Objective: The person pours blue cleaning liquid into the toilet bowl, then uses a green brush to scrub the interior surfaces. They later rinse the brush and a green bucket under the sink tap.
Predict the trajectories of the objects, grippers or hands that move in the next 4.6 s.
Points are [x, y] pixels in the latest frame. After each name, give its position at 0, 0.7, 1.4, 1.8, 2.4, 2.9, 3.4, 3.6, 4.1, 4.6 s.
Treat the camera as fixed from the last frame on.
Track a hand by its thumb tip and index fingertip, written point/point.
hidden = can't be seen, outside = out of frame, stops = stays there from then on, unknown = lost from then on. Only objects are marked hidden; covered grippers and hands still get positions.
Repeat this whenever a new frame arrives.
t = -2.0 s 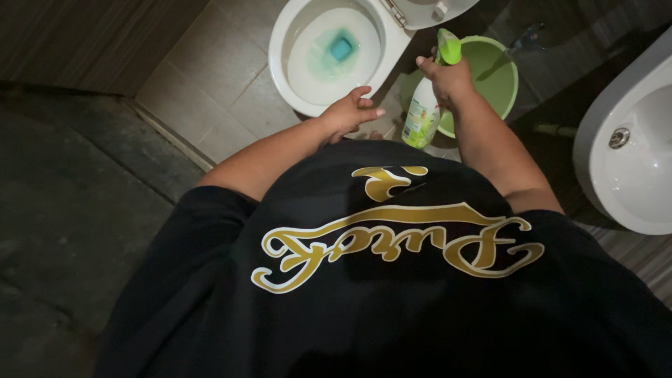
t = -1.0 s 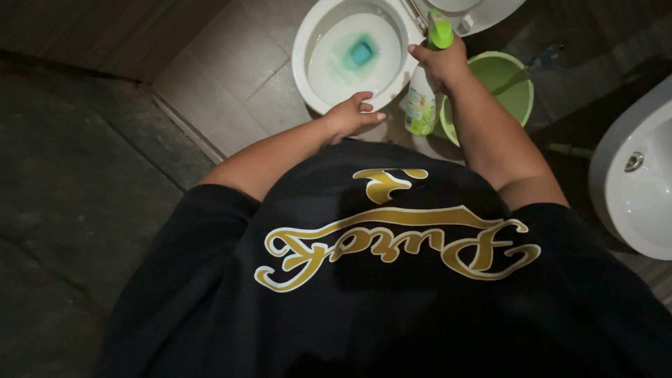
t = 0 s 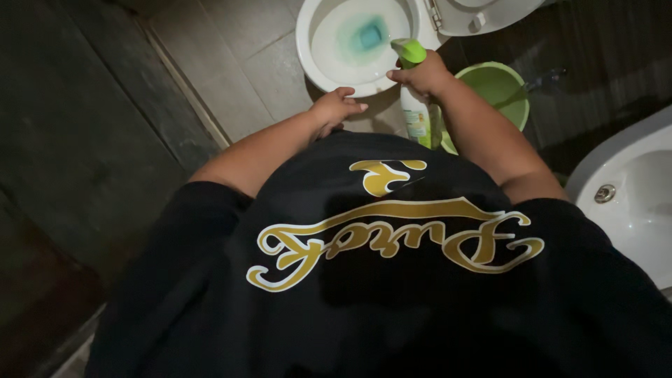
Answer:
white spray bottle with green trigger head: [416, 101] [412, 106] [425, 106] [446, 94] [448, 81] [443, 78] [434, 90] [430, 90] [404, 86] [381, 63]
left hand: [365, 108]/[352, 92] [363, 118]/[350, 103] [366, 120]/[353, 104] [365, 120]/[352, 105] [363, 118]/[350, 102] [362, 116]/[350, 101] [364, 117]/[352, 102] [364, 117]/[352, 103] [378, 110]/[365, 75] [389, 77]/[391, 37]
right hand: [390, 74]/[399, 67] [384, 91]/[390, 73] [398, 95]/[406, 80] [420, 76]/[430, 62] [423, 56]/[438, 40] [418, 59]/[436, 33] [409, 72]/[426, 51] [405, 74]/[422, 55] [384, 63]/[406, 41] [364, 63]/[383, 41]

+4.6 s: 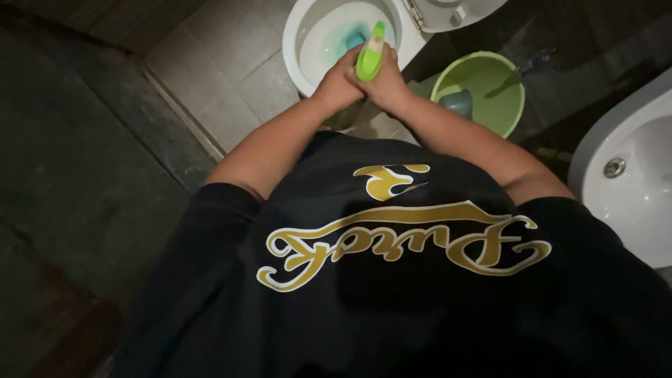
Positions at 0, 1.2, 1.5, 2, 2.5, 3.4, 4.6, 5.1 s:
white spray bottle with green trigger head: [364, 71] [318, 84] [317, 75] [321, 65] [318, 61] [319, 64] [317, 71] [311, 70]
left hand: [373, 84]/[370, 45] [338, 82]/[339, 71] [342, 73]/[335, 67] [343, 62]/[336, 49] [343, 55]/[332, 41] [345, 59]/[332, 45] [339, 65]/[327, 46] [332, 65]/[320, 49]
right hand: [348, 73]/[363, 50] [383, 112]/[388, 96] [387, 113]/[390, 100] [390, 111]/[390, 100] [390, 107]/[392, 99] [387, 110]/[388, 97] stops

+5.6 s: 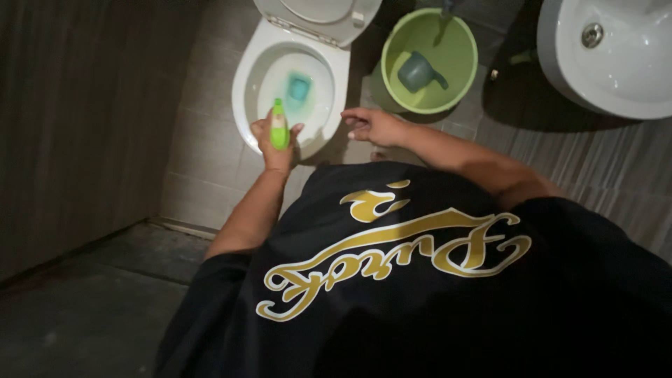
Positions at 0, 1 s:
white spray bottle with green trigger head: [280, 134] [362, 28]
left hand: [301, 128]/[276, 106] [395, 27]/outside
right hand: [350, 136]/[342, 113] [349, 71]/[359, 14]

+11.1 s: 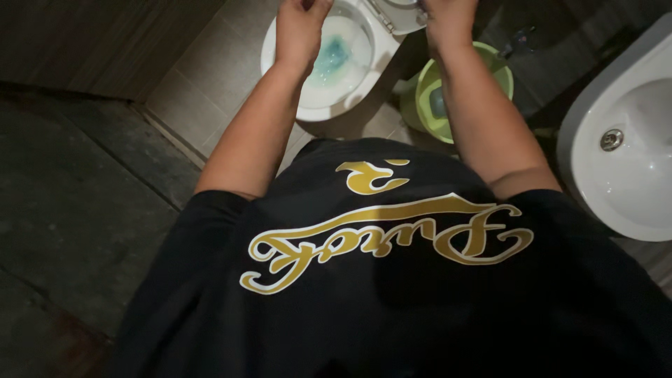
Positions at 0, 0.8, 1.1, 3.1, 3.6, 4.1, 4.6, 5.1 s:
white and pink plastic sachet: [422, 13] outside outside hidden hidden hidden hidden hidden
left hand: outside [388, 13]/outside [397, 12]/outside unknown
right hand: outside outside [414, 4]/[408, 0] unknown

